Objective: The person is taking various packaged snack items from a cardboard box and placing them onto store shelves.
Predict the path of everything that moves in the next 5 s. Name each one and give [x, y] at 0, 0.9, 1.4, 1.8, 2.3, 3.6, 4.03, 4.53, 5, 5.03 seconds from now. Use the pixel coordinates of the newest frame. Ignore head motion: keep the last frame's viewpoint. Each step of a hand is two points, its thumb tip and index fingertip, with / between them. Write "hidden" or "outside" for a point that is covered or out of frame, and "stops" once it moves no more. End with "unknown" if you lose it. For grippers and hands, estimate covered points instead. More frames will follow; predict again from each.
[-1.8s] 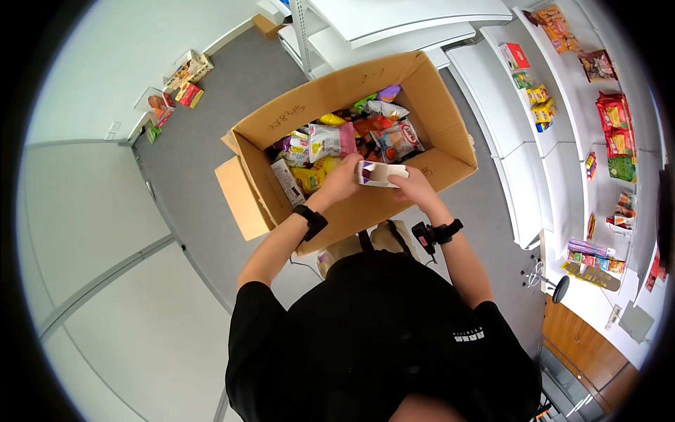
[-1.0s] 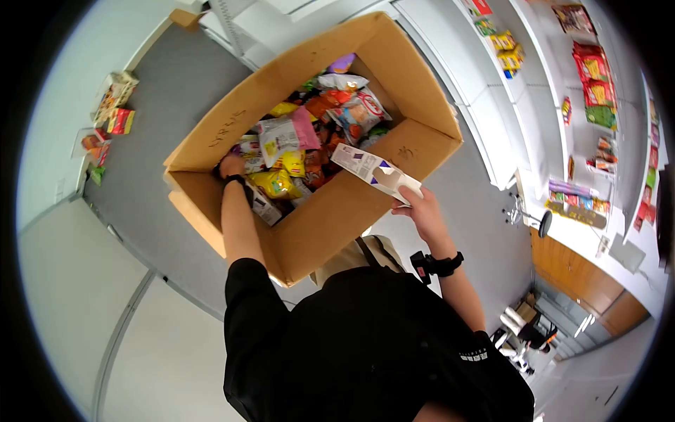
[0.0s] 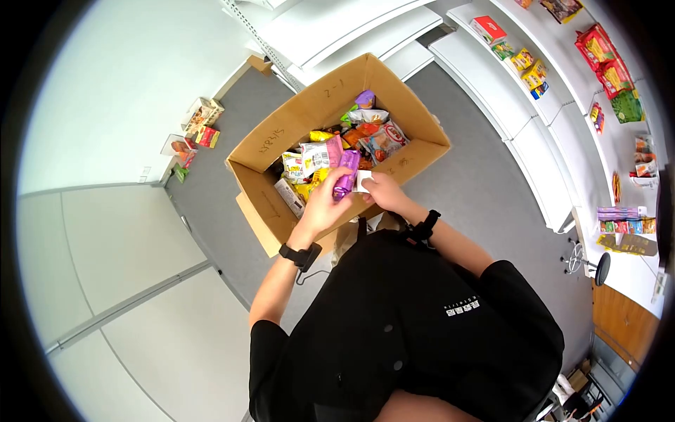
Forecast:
white blueberry cookie box: [359, 181] [364, 175] [351, 179] [350, 178] [448, 173] [566, 143] [562, 128] [553, 104] [547, 94] [547, 94]
purple snack packet: [346, 174] [356, 202] [340, 190] [345, 176] [445, 165] hidden hidden hidden hidden hidden
left hand: [350, 197]/[347, 172] [354, 229]/[360, 208] [346, 201]/[345, 179] [335, 181]/[325, 160] [410, 188]/[411, 145] [569, 134]/[562, 115] [554, 91]/[542, 77] [553, 109]/[537, 100] [547, 117]/[532, 110] [545, 120]/[530, 113]
right hand: [364, 181]/[362, 189] [374, 174]/[367, 177] [361, 176]/[359, 181] [366, 177]/[361, 181] [479, 177]/[467, 177] [555, 166]/[549, 160] [552, 142]/[547, 141] [549, 110]/[546, 111] [542, 109]/[544, 109] [541, 110]/[543, 112]

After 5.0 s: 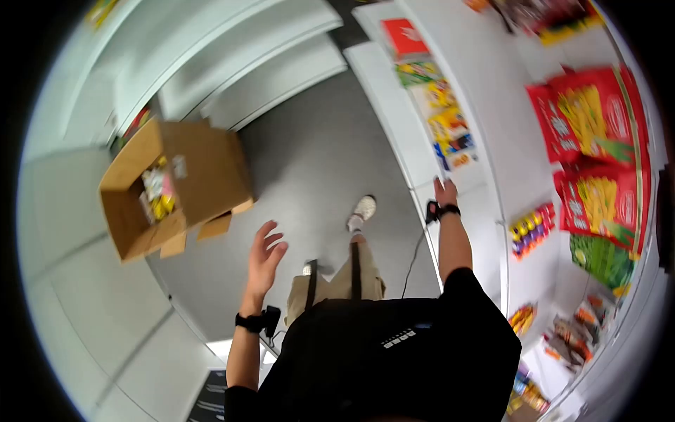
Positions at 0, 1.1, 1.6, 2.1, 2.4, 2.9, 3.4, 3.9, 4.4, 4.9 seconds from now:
white blueberry cookie box: [145, 206] [145, 206] [145, 206] [145, 206] [142, 200] [145, 206] [149, 212] [152, 218] [125, 208] [108, 238]
left hand: [284, 246]/[273, 223] [148, 298]/[149, 289] [108, 258]/[111, 253] [124, 217]/[128, 219] [139, 197]/[142, 200] [149, 194]/[152, 193] [153, 198]/[154, 197] [147, 195]/[148, 194] [114, 201]/[116, 201] [98, 227]/[106, 227]
right hand: [436, 179]/[441, 183] [188, 217]/[184, 218] [130, 202]/[133, 208] [136, 209]/[141, 214] [129, 220]/[134, 224] [141, 226]/[147, 230] [144, 223]/[150, 226] [140, 223]/[144, 225] [117, 221]/[119, 222] [112, 244]/[119, 236]

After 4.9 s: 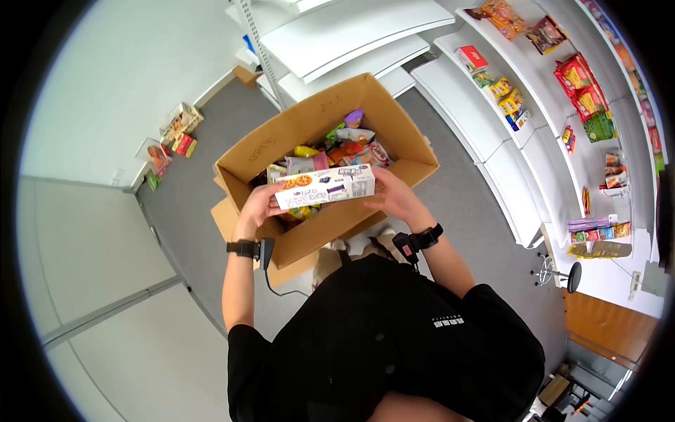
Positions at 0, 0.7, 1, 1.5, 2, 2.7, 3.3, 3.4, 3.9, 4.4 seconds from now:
white blueberry cookie box: [325, 187] [521, 243] [543, 237] [556, 183] [538, 166] [532, 136] [528, 130] stops
left hand: [281, 182]/[289, 187] [510, 249]/[505, 237] [534, 238]/[528, 232] [547, 187]/[541, 183] [525, 131]/[520, 132] [519, 125]/[511, 125] [515, 138]/[506, 139] [513, 141]/[504, 142] [478, 182]/[470, 182] [432, 215]/[425, 212]
right hand: [379, 171]/[369, 171] [548, 251]/[543, 243] [540, 244]/[529, 237] [547, 193]/[539, 189] [537, 173]/[531, 174] [535, 136]/[531, 139] [528, 137]/[524, 139] [524, 141]/[520, 143] [503, 145]/[495, 149] [470, 125]/[460, 132]

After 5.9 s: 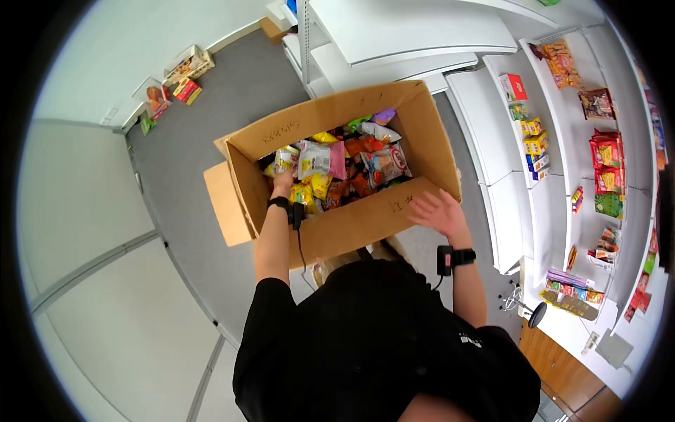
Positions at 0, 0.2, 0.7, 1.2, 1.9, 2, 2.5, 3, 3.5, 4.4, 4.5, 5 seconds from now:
white and pink snack bag: [321, 159] [321, 159] [330, 158] [410, 177] [544, 269] [550, 267] [561, 234] [563, 180] [563, 133] outside outside outside
left hand: [294, 168]/[291, 173] [304, 171]/[300, 176] [315, 165]/[314, 166] [400, 196]/[405, 190] [567, 291]/[562, 286] [571, 292]/[567, 287] [563, 246]/[563, 225] [572, 190]/[569, 177] [575, 149]/[566, 134] [533, 55]/[512, 31] [526, 53]/[506, 33] [508, 51]/[491, 38]
right hand: [442, 190]/[424, 192] [453, 212]/[434, 210] [468, 254]/[452, 247] [485, 241]/[473, 230] [524, 286]/[543, 268] [533, 281]/[543, 266] [558, 254]/[557, 242] [569, 195]/[563, 182] [574, 142]/[567, 134] [565, 2]/outside outside outside

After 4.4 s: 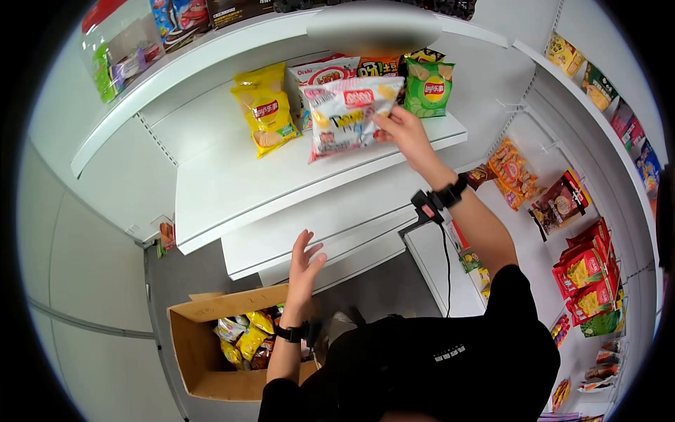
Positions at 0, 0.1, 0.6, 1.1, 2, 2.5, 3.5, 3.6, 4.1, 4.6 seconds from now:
white and pink snack bag: [350, 117] [338, 111] [333, 108] [337, 113] stops
left hand: [323, 256]/[306, 232] [317, 257]/[305, 236] [307, 258]/[300, 245] [314, 266]/[310, 254] [371, 356]/[363, 344] [334, 395]/[326, 383] [216, 399]/[218, 389] [209, 385]/[213, 379] [205, 343]/[210, 346] [234, 342]/[238, 343]
right hand: [376, 120]/[373, 120] [364, 108]/[362, 111] [353, 105]/[353, 108] [402, 156]/[395, 150] [474, 320]/[466, 317] [439, 344]/[433, 341] [314, 377]/[309, 376] [304, 371]/[298, 370] [299, 377]/[295, 374] [281, 415]/[282, 410]

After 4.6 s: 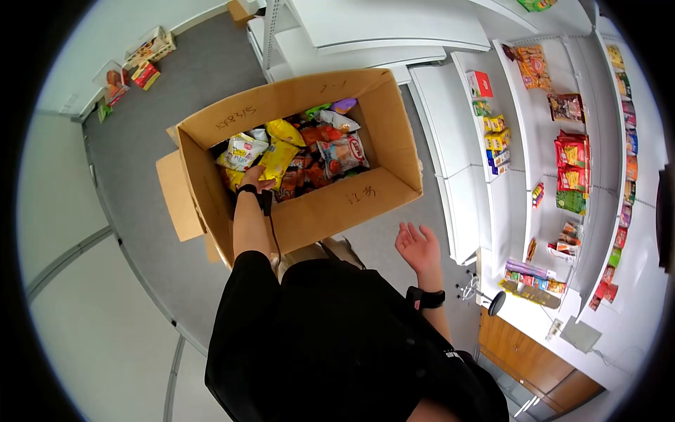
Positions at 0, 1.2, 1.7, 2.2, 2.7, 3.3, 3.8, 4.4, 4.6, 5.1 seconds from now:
yellow Lay's chip bag: [276, 161] [292, 141] [459, 223] [492, 244] [509, 202] [504, 148] [526, 113] [536, 90] [538, 62] outside
left hand: [262, 165]/[261, 168] [282, 140]/[283, 144] [465, 223]/[465, 228] [513, 237]/[512, 229] [530, 186]/[528, 186] [517, 150]/[511, 138] [533, 129]/[524, 114] [547, 105]/[537, 79] [553, 76]/[545, 58] outside
right hand: [421, 227]/[409, 224] [417, 222]/[405, 215] [465, 250]/[471, 221] [504, 256]/[503, 242] [519, 214]/[517, 202] [521, 160]/[523, 143] [546, 129]/[536, 117] [553, 100]/[547, 87] [556, 76]/[550, 61] [533, 48]/[523, 42]

